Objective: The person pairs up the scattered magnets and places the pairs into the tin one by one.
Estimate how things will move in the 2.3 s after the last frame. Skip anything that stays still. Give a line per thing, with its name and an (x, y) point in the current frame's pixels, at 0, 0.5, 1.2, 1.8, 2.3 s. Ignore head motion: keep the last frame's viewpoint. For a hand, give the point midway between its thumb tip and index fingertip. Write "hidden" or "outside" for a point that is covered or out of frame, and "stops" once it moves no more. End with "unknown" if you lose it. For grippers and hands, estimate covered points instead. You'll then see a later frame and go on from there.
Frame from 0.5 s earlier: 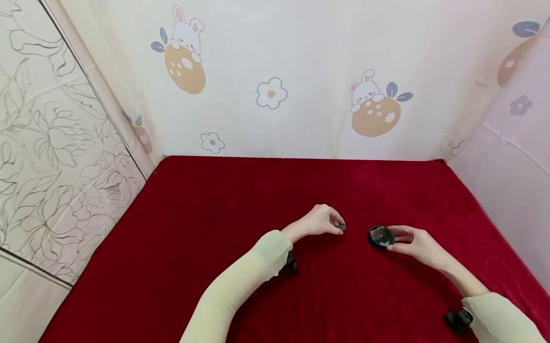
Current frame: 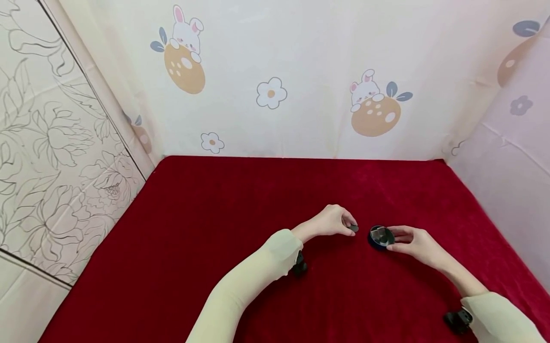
pair of dark round magnets: (354, 228) (369, 231) (379, 234) (381, 233) hidden
left hand: (365, 232) (380, 235) (391, 237) (394, 235) (380, 236)

